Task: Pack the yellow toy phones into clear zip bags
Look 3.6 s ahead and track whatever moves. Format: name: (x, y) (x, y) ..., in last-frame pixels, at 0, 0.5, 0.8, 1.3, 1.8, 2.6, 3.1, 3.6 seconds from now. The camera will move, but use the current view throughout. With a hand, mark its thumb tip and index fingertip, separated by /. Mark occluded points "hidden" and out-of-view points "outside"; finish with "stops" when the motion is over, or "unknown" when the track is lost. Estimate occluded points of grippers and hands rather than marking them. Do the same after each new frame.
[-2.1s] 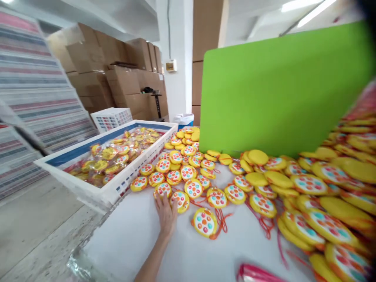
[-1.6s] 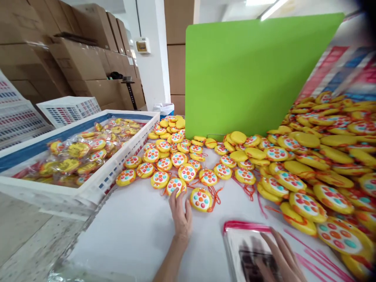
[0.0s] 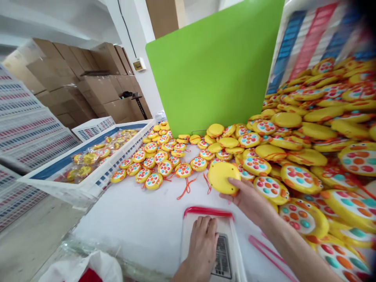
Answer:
yellow toy phone: (224, 177) (228, 214) (231, 239) (217, 211) (217, 220) (210, 247) (215, 243) (217, 243)
clear plastic zip bag: (211, 244) (211, 244) (213, 251) (214, 246) (211, 247) (208, 243) (216, 238) (217, 239)
left hand: (214, 235)/(217, 221) (210, 232)/(211, 225) (207, 230)/(214, 222) (213, 225)/(213, 230) (197, 212)/(200, 218) (201, 217)/(208, 222) (198, 213)/(203, 219) (197, 212)/(202, 219)

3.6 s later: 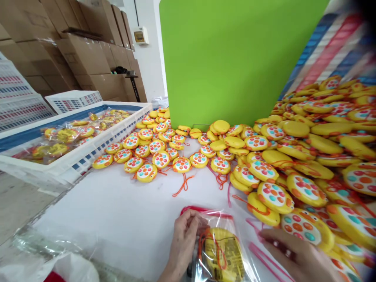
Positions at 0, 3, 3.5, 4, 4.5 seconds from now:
yellow toy phone: (182, 164) (210, 184) (222, 221) (241, 226) (239, 229)
left hand: (200, 215)/(204, 223) (206, 193)/(211, 171) (205, 226)/(208, 210) (214, 243)/(215, 235) (211, 237)/(215, 225)
right hand: (262, 243)/(260, 240) (236, 220)/(236, 196) (236, 233)/(228, 218) (247, 237)/(251, 233) (246, 239)/(249, 235)

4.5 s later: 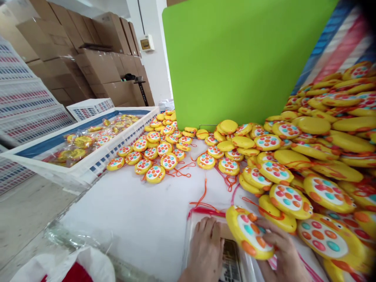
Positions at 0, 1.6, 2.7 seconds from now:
yellow toy phone: (249, 233) hidden (229, 263)
clear plastic zip bag: (222, 249) (222, 259) (223, 256)
left hand: (220, 239)/(224, 227) (221, 229)/(221, 234) (212, 214)/(218, 222)

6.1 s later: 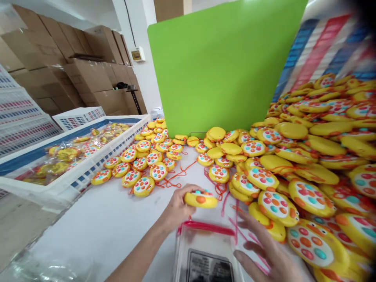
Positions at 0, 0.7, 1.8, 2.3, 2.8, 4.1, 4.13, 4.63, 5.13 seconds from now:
yellow toy phone: (200, 199) (218, 256) (233, 241) (246, 260) (220, 232) (221, 267) (220, 276) outside outside
clear plastic zip bag: (209, 257) (209, 257) (209, 257) (209, 257) outside outside outside outside outside
left hand: (194, 208)/(205, 191) (215, 257)/(213, 232) (215, 259)/(219, 254) (212, 256)/(216, 248) (219, 256)/(225, 255) (200, 235)/(202, 241) (200, 234)/(201, 241) (183, 231)/(181, 219) (195, 237)/(194, 241)
right hand: (235, 248)/(237, 216) (229, 259)/(222, 235) (246, 241)/(244, 229) (261, 264)/(258, 243) (236, 243)/(234, 223) (239, 256)/(227, 254) (234, 254)/(225, 256) (222, 259)/(221, 261) (214, 254)/(217, 265)

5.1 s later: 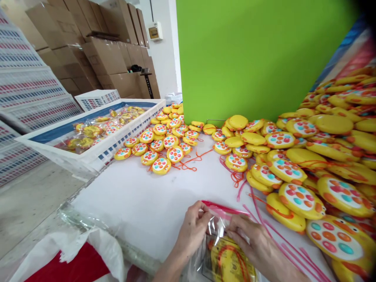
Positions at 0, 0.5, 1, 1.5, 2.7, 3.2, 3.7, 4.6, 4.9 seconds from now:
yellow toy phone: (175, 154) (175, 154) (175, 154) (175, 154) (175, 154) (175, 154) (202, 171) (250, 217) (252, 223)
clear plastic zip bag: (227, 252) (227, 257) (231, 253) (234, 255) hidden hidden hidden hidden hidden
left hand: (212, 213)/(210, 216) (219, 220)/(227, 229) (215, 213)/(216, 217) (214, 215)/(216, 215) unknown
right hand: (229, 229)/(232, 239) (224, 217)/(216, 215) unknown

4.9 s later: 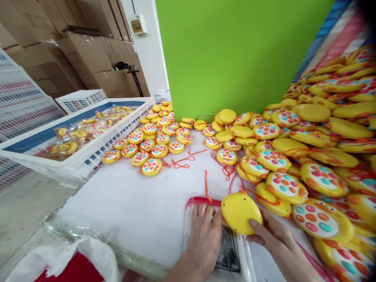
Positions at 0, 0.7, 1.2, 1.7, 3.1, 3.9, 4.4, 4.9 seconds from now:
yellow toy phone: (241, 214) (226, 198) (229, 207) (229, 253) (227, 248) (226, 245) hidden hidden
clear plastic zip bag: (219, 243) (216, 243) (209, 244) (220, 251) (228, 246) (223, 243) hidden hidden
left hand: (217, 222)/(221, 222) (219, 221)/(224, 221) (194, 203)/(197, 206) (208, 204)/(209, 210) (205, 207)/(206, 212) (196, 209)/(199, 216) unknown
right hand: (252, 219)/(248, 204) (236, 207)/(235, 192) (239, 214)/(235, 196) (228, 218)/(236, 233) unknown

